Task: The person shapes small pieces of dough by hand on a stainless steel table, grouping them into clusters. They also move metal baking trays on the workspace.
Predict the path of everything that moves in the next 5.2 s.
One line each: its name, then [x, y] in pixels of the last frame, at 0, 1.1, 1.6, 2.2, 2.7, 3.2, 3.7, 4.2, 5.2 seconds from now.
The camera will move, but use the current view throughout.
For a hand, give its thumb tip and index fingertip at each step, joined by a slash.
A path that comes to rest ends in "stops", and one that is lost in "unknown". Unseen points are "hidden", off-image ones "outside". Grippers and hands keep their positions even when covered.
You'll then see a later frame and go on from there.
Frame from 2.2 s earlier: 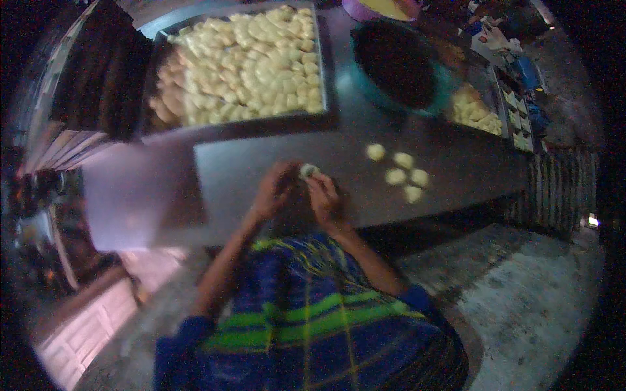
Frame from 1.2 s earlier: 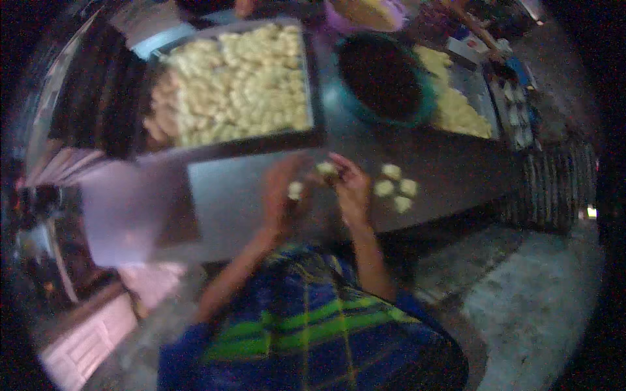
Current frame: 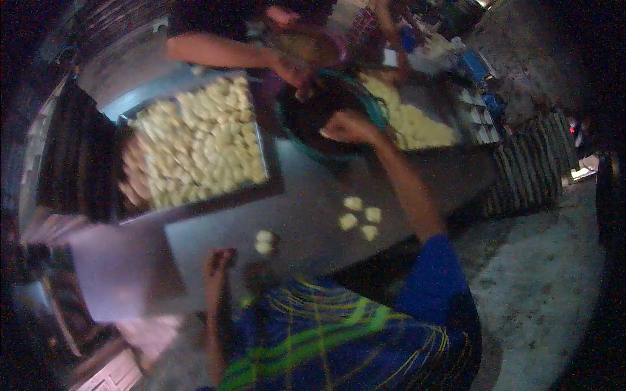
small pale dough piece: [326, 133] [261, 199] [227, 231] [217, 268] [192, 257] [188, 244] [188, 242] [190, 262] [255, 256]
left hand: [227, 255]/[229, 252] [237, 237]/[255, 230] [225, 233]/[240, 225] [230, 263]/[233, 256] [204, 249]/[219, 243] [210, 244]/[213, 232] [212, 238]/[224, 234] [217, 257]/[223, 249] [222, 253]/[215, 233]
right hand: [329, 136]/[328, 132] [276, 199]/[269, 178] [257, 233]/[254, 211] [248, 259]/[240, 244] [219, 264]/[205, 247] [220, 245]/[222, 232] [234, 250]/[211, 241] [224, 255]/[222, 239] [281, 258]/[272, 247]

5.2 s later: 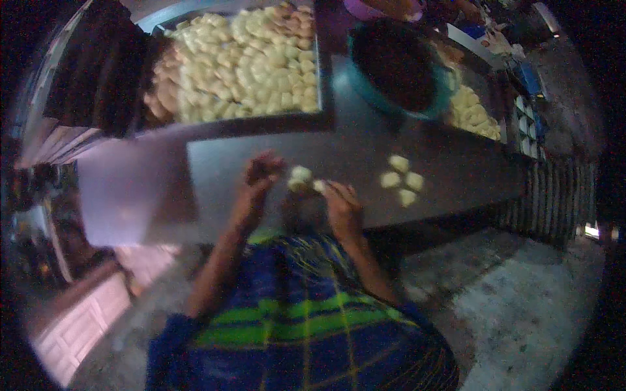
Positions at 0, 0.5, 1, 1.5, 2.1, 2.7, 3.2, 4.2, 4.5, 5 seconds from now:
small pale dough piece: [390, 180] [390, 180] [373, 174] [351, 194] [389, 90] [405, 102] [324, 138] [305, 175] [291, 169] [289, 156]
left hand: [274, 178]/[268, 155] [245, 185]/[243, 172] [310, 180]/[310, 166] [365, 208]/[363, 176] [257, 184]/[260, 179] [252, 185]/[255, 183] [293, 158]/[315, 155] [284, 161]/[296, 161] [276, 161]/[293, 157] [284, 164]/[292, 145]
right hand: [330, 197]/[325, 183] [392, 184]/[398, 175] [372, 177]/[378, 162] [361, 176]/[352, 161] [393, 98]/[388, 93] [399, 102]/[390, 96] [333, 154]/[328, 110] [329, 177]/[316, 164] [302, 178]/[291, 152] [303, 162]/[305, 153]

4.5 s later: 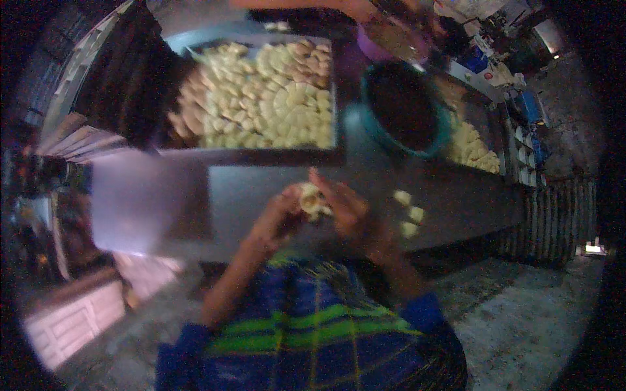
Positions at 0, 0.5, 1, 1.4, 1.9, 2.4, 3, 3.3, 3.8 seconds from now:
small pale dough piece: [311, 198] [310, 187] [306, 201] [314, 203] [326, 214] [333, 216] stops
small pale dough piece: [402, 197] [402, 197] [402, 197] [402, 197] [402, 197] [402, 197] [399, 192] [351, 203] [388, 211]
left hand: [297, 190]/[310, 187] [304, 193]/[311, 177] [303, 191]/[312, 187] [313, 206]/[317, 199] [326, 214]/[323, 186] [283, 198]/[285, 178] [283, 202]/[284, 195] [341, 216]/[345, 205] [366, 217]/[373, 200]
right hand: [319, 206]/[312, 184] [320, 192]/[322, 185] [319, 214]/[312, 205] [318, 204]/[323, 191] [334, 212]/[336, 200] [333, 231]/[331, 222] [402, 198]/[402, 190] [347, 219]/[350, 200] [393, 215]/[391, 198]

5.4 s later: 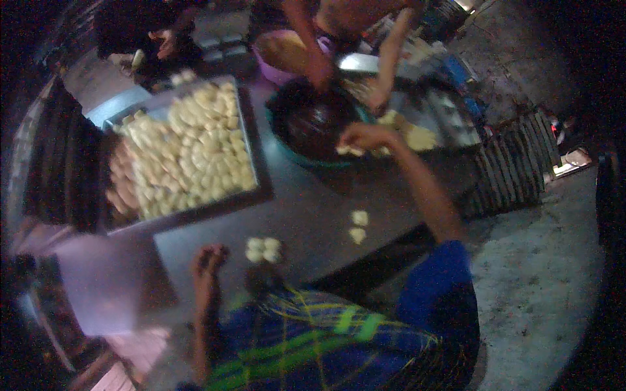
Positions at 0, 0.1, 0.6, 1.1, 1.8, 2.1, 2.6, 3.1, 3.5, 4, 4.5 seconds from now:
small pale dough piece: [350, 150] [334, 150] [274, 202] [248, 226] [261, 254] [243, 252] [238, 243] [252, 237] [261, 244] [255, 239] [289, 233]
left hand: [218, 253]/[220, 252] [220, 250]/[223, 248] [259, 239]/[265, 226] [237, 233]/[234, 226] [250, 253]/[234, 228] [228, 241]/[234, 235] [236, 248]/[234, 234] [246, 231]/[249, 222] [262, 251]/[262, 243] [260, 243]/[249, 218] [223, 229]/[214, 200]
right hand: [347, 151]/[340, 149] [335, 151]/[323, 143] [282, 211]/[277, 175] [275, 231]/[264, 214] [268, 247]/[261, 238] [264, 253]/[254, 244] [252, 246]/[250, 233] [265, 245]/[257, 234] [266, 244]/[266, 231] [270, 238]/[269, 230] [297, 239]/[294, 228]

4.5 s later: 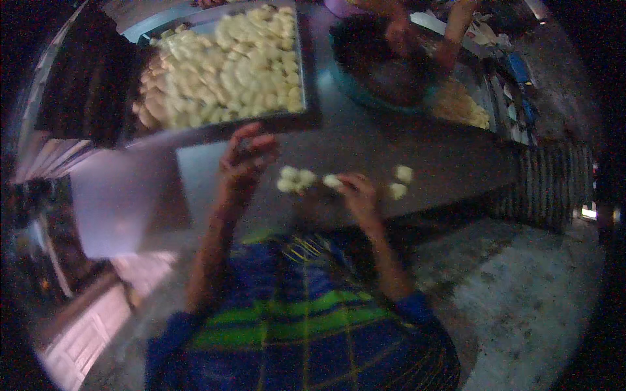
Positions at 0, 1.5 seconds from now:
small pale dough piece: [397, 191] [341, 193]
left hand: [261, 163]/[256, 126] [374, 209]/[369, 184]
right hand: [338, 189]/[339, 177] [353, 201]/[348, 181]

